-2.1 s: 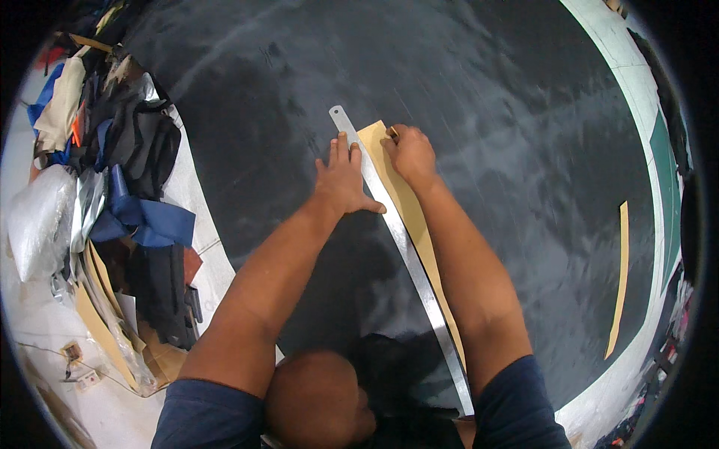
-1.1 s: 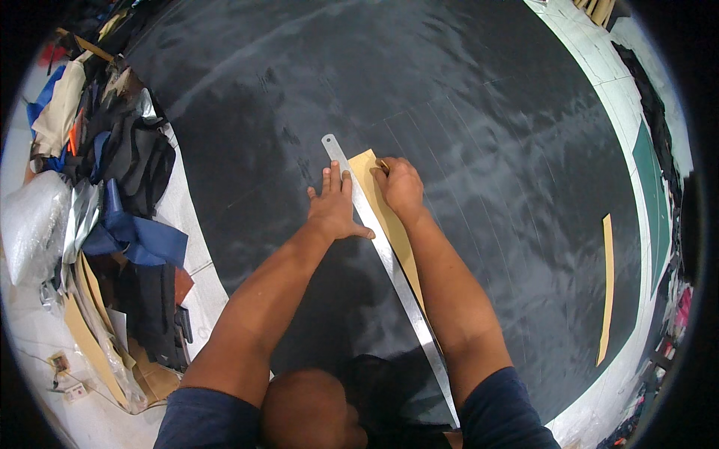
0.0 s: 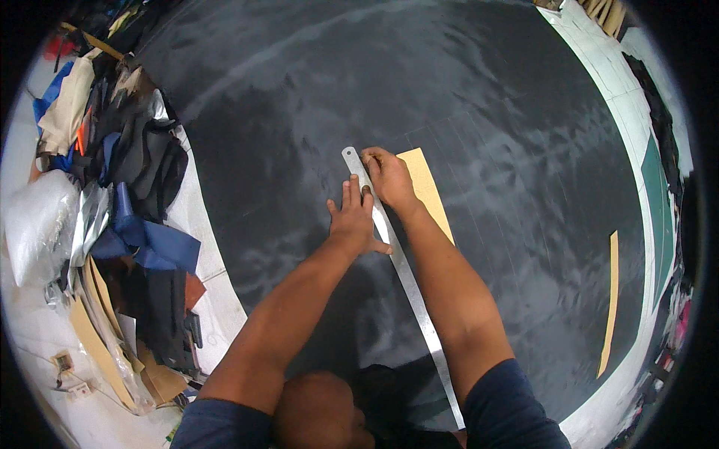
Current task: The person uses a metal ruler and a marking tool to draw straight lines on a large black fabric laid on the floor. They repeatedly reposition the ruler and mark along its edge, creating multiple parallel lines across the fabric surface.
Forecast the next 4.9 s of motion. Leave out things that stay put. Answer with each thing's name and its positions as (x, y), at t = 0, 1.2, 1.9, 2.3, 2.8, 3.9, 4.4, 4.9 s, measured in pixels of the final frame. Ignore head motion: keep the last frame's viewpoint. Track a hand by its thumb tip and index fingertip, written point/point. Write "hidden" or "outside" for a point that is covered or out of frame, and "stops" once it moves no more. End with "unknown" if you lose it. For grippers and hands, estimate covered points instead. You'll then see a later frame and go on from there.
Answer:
long metal ruler: (411, 287) (387, 325) (397, 322) (391, 289) (357, 204) (449, 404) stops
thin yellow marking tool: hidden (460, 423) (462, 438) hidden hidden hidden hidden hidden
left hand: (386, 254)/(362, 187) (346, 198)/(335, 151) (353, 204)/(344, 158) (361, 216)/(347, 162) (353, 210)/(341, 156) (396, 300)/(391, 265) (400, 311)/(399, 279) (407, 319)/(400, 283)
right hand: (367, 155)/(366, 151) (461, 420)/(458, 417) (462, 431)/(465, 429) (416, 332)/(425, 326) (415, 279)/(416, 275) outside stops

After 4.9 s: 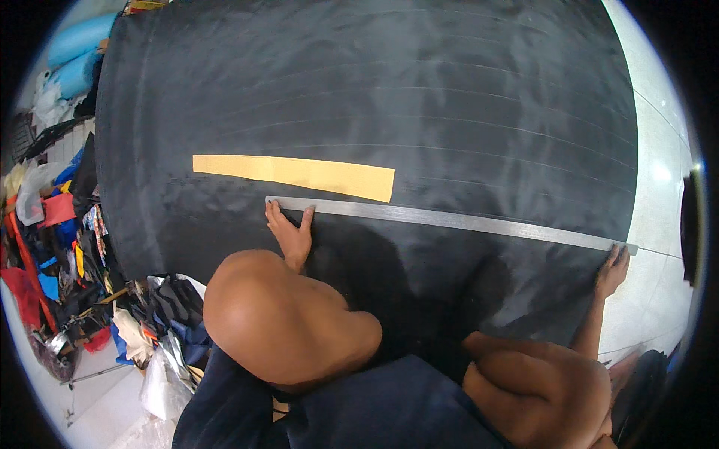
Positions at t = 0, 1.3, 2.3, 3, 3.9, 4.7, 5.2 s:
long metal ruler: (454, 220) (481, 222) (488, 222) (465, 220) (448, 219) (472, 221) (462, 225)
left hand: (310, 210)/(273, 201) (296, 209)/(266, 198) (294, 208)/(265, 198) (299, 212)/(271, 202) (310, 211)/(273, 203) stops
right hand: (615, 246)/(624, 247) (608, 244)/(622, 245) (607, 244)/(620, 245) (612, 245)/(622, 244) (613, 245)/(622, 246) (610, 243)/(622, 244) (607, 236)/(605, 229)

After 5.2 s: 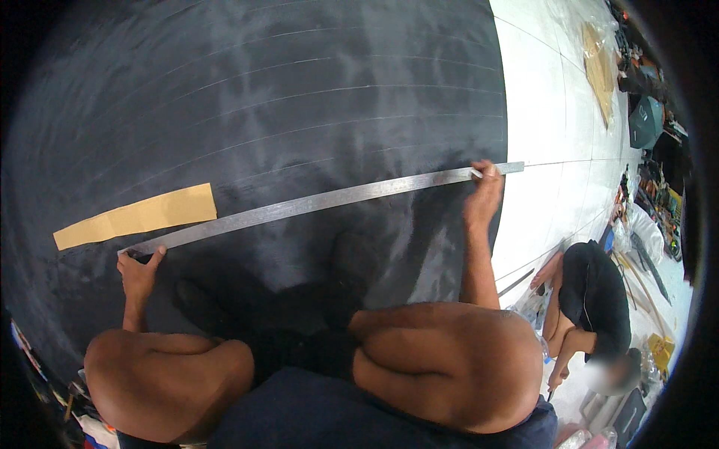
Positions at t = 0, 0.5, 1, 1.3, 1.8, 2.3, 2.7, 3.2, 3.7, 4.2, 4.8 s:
long metal ruler: (319, 202) (323, 200) (323, 200) (323, 199) (323, 201) (325, 200) (329, 198) (327, 198) (326, 197) (276, 233) (220, 226)
thin yellow marking tool: (479, 174) (424, 181) (408, 189) (427, 180) (422, 177) (474, 171) (520, 168) (504, 173) (456, 173) (376, 214) hidden
left hand: (161, 250)/(125, 253) (161, 247)/(123, 250) (160, 250)/(124, 249) (159, 248)/(124, 248) (160, 248)/(124, 249) (157, 251)/(125, 252) (159, 249)/(122, 252) (151, 250)/(124, 253) (157, 251)/(121, 254) (129, 282)/(114, 284) (127, 270)/(103, 278)
right hand: (485, 171)/(480, 163) (419, 183)/(416, 175) (399, 194)/(404, 186) (413, 181)/(416, 173) (405, 176)/(407, 174) (460, 167)/(460, 168) (515, 163)/(513, 166) (498, 167)/(498, 167) (446, 182)/(447, 170) (367, 229)/(367, 213) (244, 100)/(225, 100)

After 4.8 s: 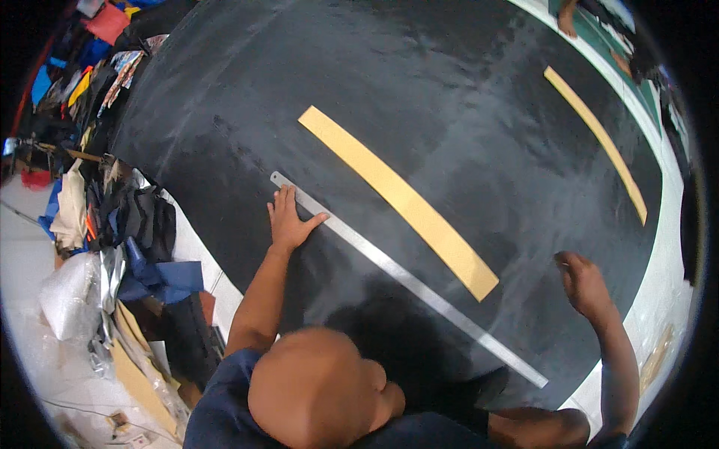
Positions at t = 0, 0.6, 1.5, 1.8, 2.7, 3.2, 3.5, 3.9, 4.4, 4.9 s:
long metal ruler: (407, 278) (372, 257) (365, 237) (397, 264) stops
small black earbud: hidden hidden hidden hidden hidden hidden (563, 396) (548, 388) stops
small black earbud: hidden hidden hidden hidden hidden hidden (613, 359) (585, 357) (585, 356) (584, 350)
left hand: (325, 216)/(290, 187) (295, 186)/(271, 169) (288, 180)/(269, 168) (266, 143)/(267, 138) unknown
right hand: (568, 276)/(559, 263) (413, 204)/(414, 195) (448, 201)/(452, 197) (498, 157)/(504, 162) unknown

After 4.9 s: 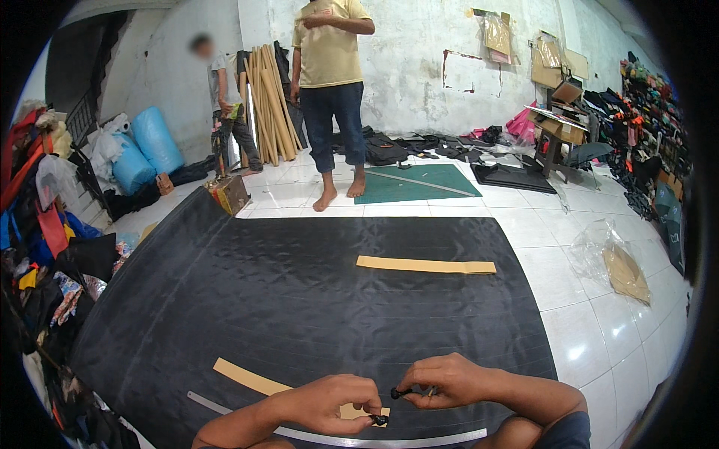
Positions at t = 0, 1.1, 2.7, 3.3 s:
thin yellow marking tool: (429, 392) (426, 391) (429, 354) (424, 357)
small black earbud: (399, 393) (396, 392) (424, 374) (420, 375)
right hand: (411, 399)/(403, 392) (407, 399)/(401, 392) (425, 372)/(430, 333) (421, 377)/(424, 344)

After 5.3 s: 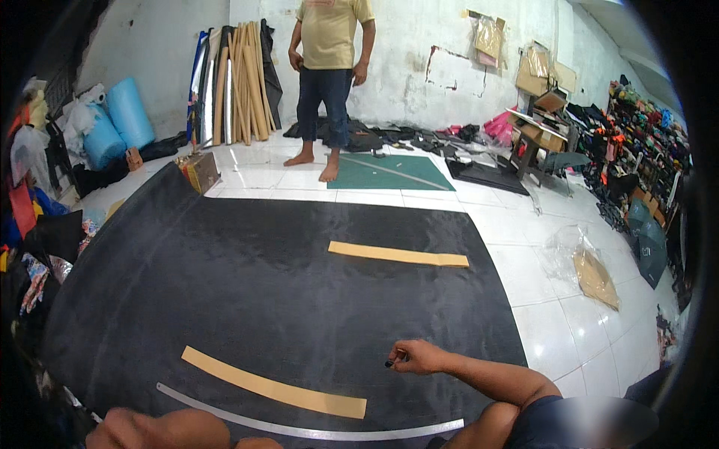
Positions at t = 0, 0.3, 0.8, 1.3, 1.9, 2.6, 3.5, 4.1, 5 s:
long metal ruler: (294, 432) (294, 432) (294, 432) (267, 423) (226, 412) (189, 402) (188, 402) (191, 403) (309, 439)
wide tan cardboard strip: (270, 388) (270, 388) (270, 388) (270, 388) (270, 388) (211, 381) (206, 398) (207, 399) (512, 371)
thin yellow marking tool: hidden hidden hidden hidden hidden (197, 354) (188, 375) (187, 375) (496, 376)
small black earbud: (390, 363) (389, 334) hidden hidden hidden hidden hidden hidden hidden
right hand: (395, 366)/(395, 357) (398, 340)/(396, 330) (459, 398)/(462, 384) (424, 390)/(429, 380) (283, 311)/(293, 308) (196, 369)/(202, 356) (187, 383)/(189, 378) (186, 383)/(189, 379) (495, 382)/(496, 376)

